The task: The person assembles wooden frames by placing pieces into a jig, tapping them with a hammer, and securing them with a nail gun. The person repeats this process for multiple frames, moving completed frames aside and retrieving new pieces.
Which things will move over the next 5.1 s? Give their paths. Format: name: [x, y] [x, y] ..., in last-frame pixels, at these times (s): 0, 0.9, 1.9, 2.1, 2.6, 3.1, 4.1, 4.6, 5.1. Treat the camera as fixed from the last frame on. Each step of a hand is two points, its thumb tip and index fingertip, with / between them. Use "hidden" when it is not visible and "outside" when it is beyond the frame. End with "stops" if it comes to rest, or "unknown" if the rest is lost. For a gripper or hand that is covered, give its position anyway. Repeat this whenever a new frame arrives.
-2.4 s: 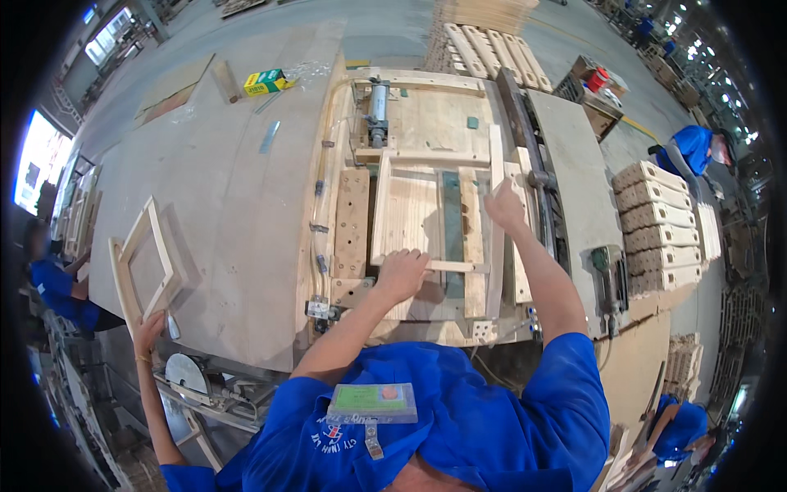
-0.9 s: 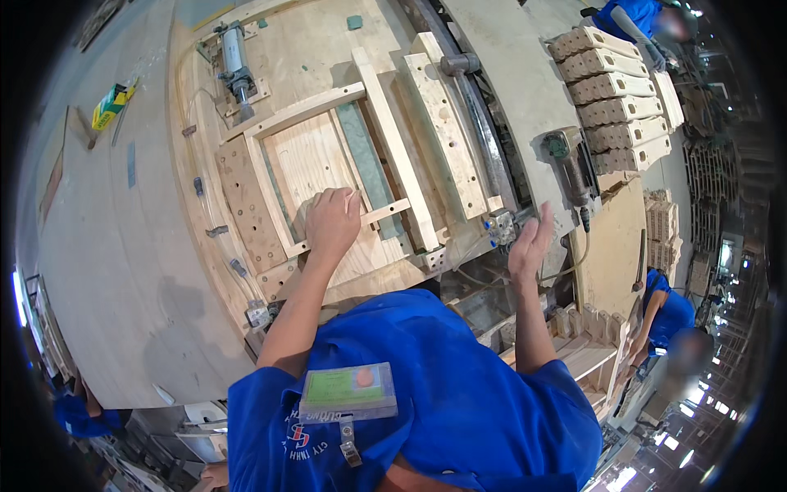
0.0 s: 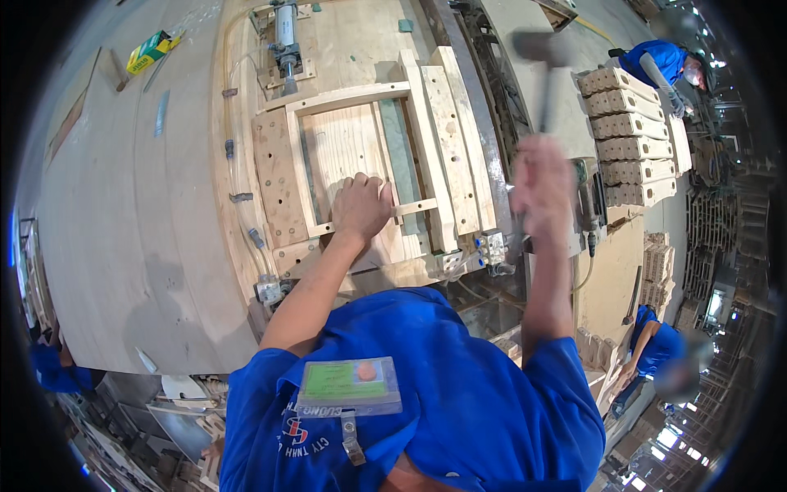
metal hammer: [544, 98] [500, 152] [315, 85] [432, 80] [469, 85] stops
pneumatic nail gun: [588, 197] [588, 197] [588, 197] [588, 197] [588, 197] [595, 203] [478, 232] [455, 104] [454, 95]
left hand: [388, 187]/[379, 184] [392, 190]/[383, 192] [424, 203]/[413, 203] [435, 201]/[418, 199] [413, 207]/[393, 207] [414, 210]/[406, 207] [463, 245]/[461, 248] [444, 126]/[436, 133] [443, 124]/[437, 131]
right hand: [534, 139]/[520, 148] [491, 203]/[482, 222] [345, 116]/[363, 128] [443, 109]/[452, 120] [546, 157]/[557, 141] [592, 196]/[597, 194] [462, 236]/[465, 236] [438, 99]/[443, 105] [435, 96]/[441, 102]

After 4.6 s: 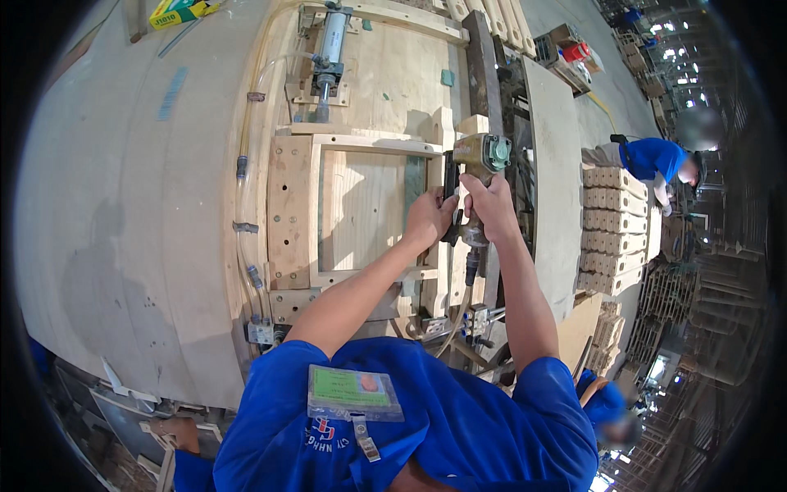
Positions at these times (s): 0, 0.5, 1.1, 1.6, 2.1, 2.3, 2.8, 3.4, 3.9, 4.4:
pneumatic nail gun: [473, 178] [472, 169] [358, 138] [355, 133] [391, 207] [422, 219] [481, 238] [528, 236] [503, 226] [483, 208]
left hand: [456, 197]/[444, 199] [455, 193]/[446, 197] [378, 152]/[375, 152] [378, 150]/[380, 149] [397, 225]/[390, 223] [402, 267]/[373, 234] [421, 257]/[399, 210] [451, 338]/[450, 292] [380, 272]/[369, 252] [178, 35]/[170, 35]
right hand: [464, 175]/[465, 180] [460, 170]/[463, 176] [371, 154]/[369, 137] [370, 146]/[372, 132] [398, 215]/[394, 213] [435, 203]/[422, 192] [482, 240]/[464, 209] [529, 210]/[518, 192] [538, 204]/[517, 184] [518, 199]/[489, 182]

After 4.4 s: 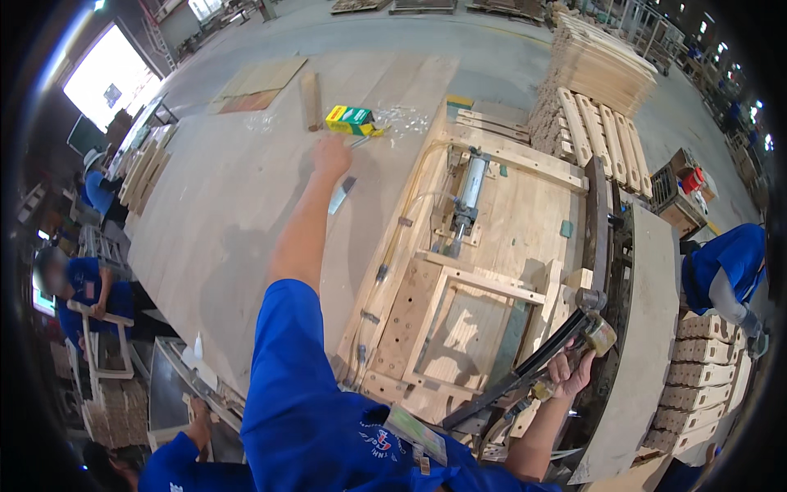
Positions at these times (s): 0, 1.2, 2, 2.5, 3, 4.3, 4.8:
pneumatic nail gun: [559, 354] [567, 368] [540, 378] [551, 330] [513, 294] [466, 270] [474, 356]
left hand: [347, 143]/[341, 139] [564, 396]/[563, 379] [567, 341]/[567, 331] [437, 378]/[443, 381] [389, 341]/[391, 353] [482, 286]/[492, 283] [480, 385]/[480, 385]
right hand: [598, 350]/[575, 332] [591, 359]/[577, 336] [558, 363]/[544, 350] [536, 331]/[539, 323] [521, 278]/[515, 273] [469, 285]/[479, 271] [463, 376]/[472, 370]

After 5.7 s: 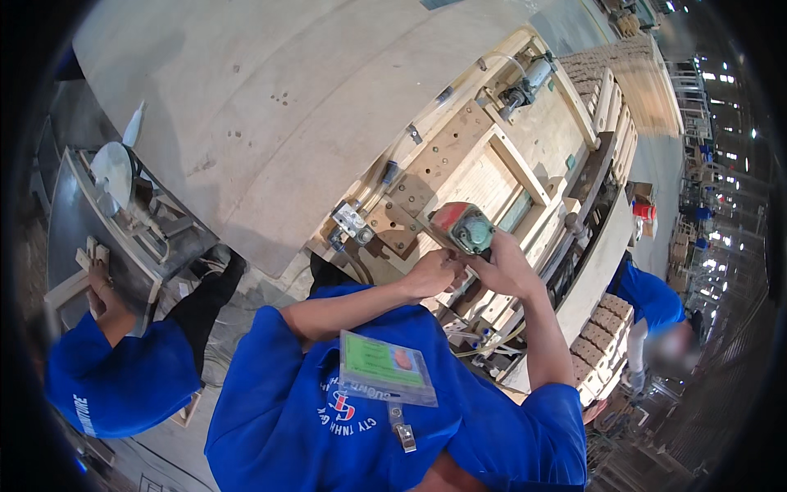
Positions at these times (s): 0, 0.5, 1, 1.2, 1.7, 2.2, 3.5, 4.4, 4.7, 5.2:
wooden frame: [492, 197] [492, 197] [492, 197] [486, 208] [482, 201] [600, 131] outside stops
wooden frame: hidden hidden hidden hidden hidden hidden hidden outside [398, 476] [479, 490]
pneumatic nail gun: [465, 236] [579, 347] [552, 358] stops
left hand: [464, 266]/[466, 268] [370, 207]/[364, 211] [423, 252]/[424, 236] [463, 271]/[468, 248] [465, 266]/[462, 243] [621, 131]/[594, 113] outside [523, 352]/[503, 347] [492, 363]/[481, 359] [485, 382]/[483, 376]
right hand: [471, 256]/[469, 235] [576, 343]/[579, 342] [547, 354]/[566, 354] [489, 358]/[478, 354] [514, 344]/[512, 336] [531, 336]/[527, 327] [475, 333]/[477, 325] [477, 466]/[487, 462] [424, 491]/[433, 491] outside

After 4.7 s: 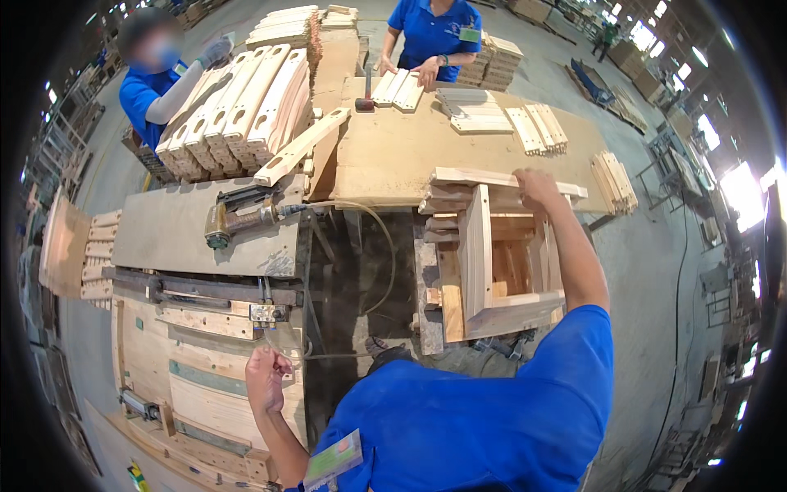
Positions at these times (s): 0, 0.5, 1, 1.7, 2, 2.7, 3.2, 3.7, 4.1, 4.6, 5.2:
wooden frame: [514, 246] [448, 192] [164, 392] [200, 408] [200, 407] [192, 417] [196, 412] [202, 407] [202, 409] [197, 409] [197, 429]
metal hammer: [180, 294] [180, 294] [180, 294] [180, 294] [180, 294] [180, 294] [180, 294] [170, 313] [151, 345] [125, 391] [85, 424]
left hand: [265, 347]/[272, 356] [274, 364]/[276, 362] [250, 399]/[225, 393] [247, 418]/[239, 418] [247, 418]/[240, 418] [247, 464]/[234, 466] [220, 406]/[219, 406] [223, 400]/[226, 401] [223, 400]/[227, 403] [221, 397]/[224, 398] [235, 425]/[232, 423]
right hand: [523, 192]/[517, 175] [491, 124]/[497, 100] [159, 304]/[153, 273] [193, 358]/[190, 342] [194, 356]/[187, 344] [254, 408]/[228, 400] [249, 293]/[242, 270] [211, 313]/[204, 298] [173, 347]/[183, 348] [163, 411]/[160, 402] [81, 427]/[98, 421]

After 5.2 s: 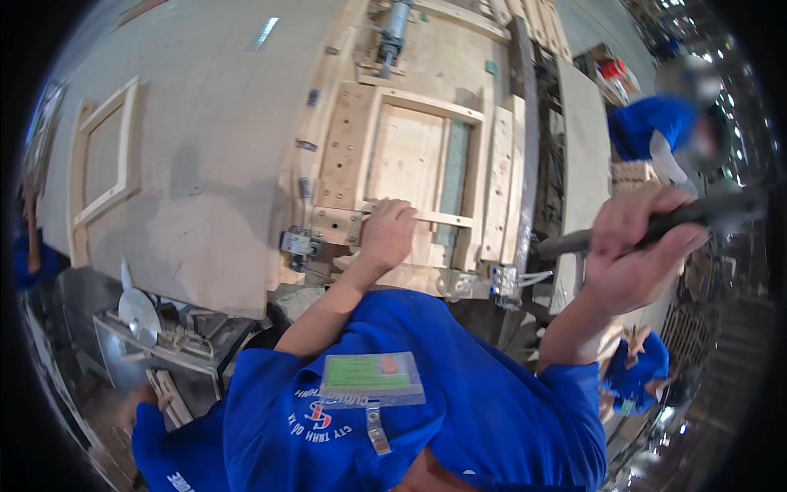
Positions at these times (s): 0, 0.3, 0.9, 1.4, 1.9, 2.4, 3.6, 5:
metal hammer: [689, 215] [506, 254] [561, 231] [529, 167] [526, 166] [526, 166] [526, 166] hidden
pneumatic nail gun: [594, 267] [594, 267] [594, 267] [594, 267] [590, 262] [592, 271] [517, 211] [419, 91]
left hand: [417, 218]/[416, 210] [436, 195]/[432, 198] [450, 202]/[435, 208] [464, 208]/[443, 211] [459, 208]/[447, 209] [483, 269]/[478, 270] [495, 232]/[482, 235] [432, 114]/[428, 121]
right hand: [703, 239]/[657, 199] [495, 281]/[493, 289] [538, 251]/[523, 259] [516, 183]/[526, 187] [582, 274]/[602, 257] [592, 271]/[588, 277] [507, 210]/[509, 216] [426, 104]/[425, 95]

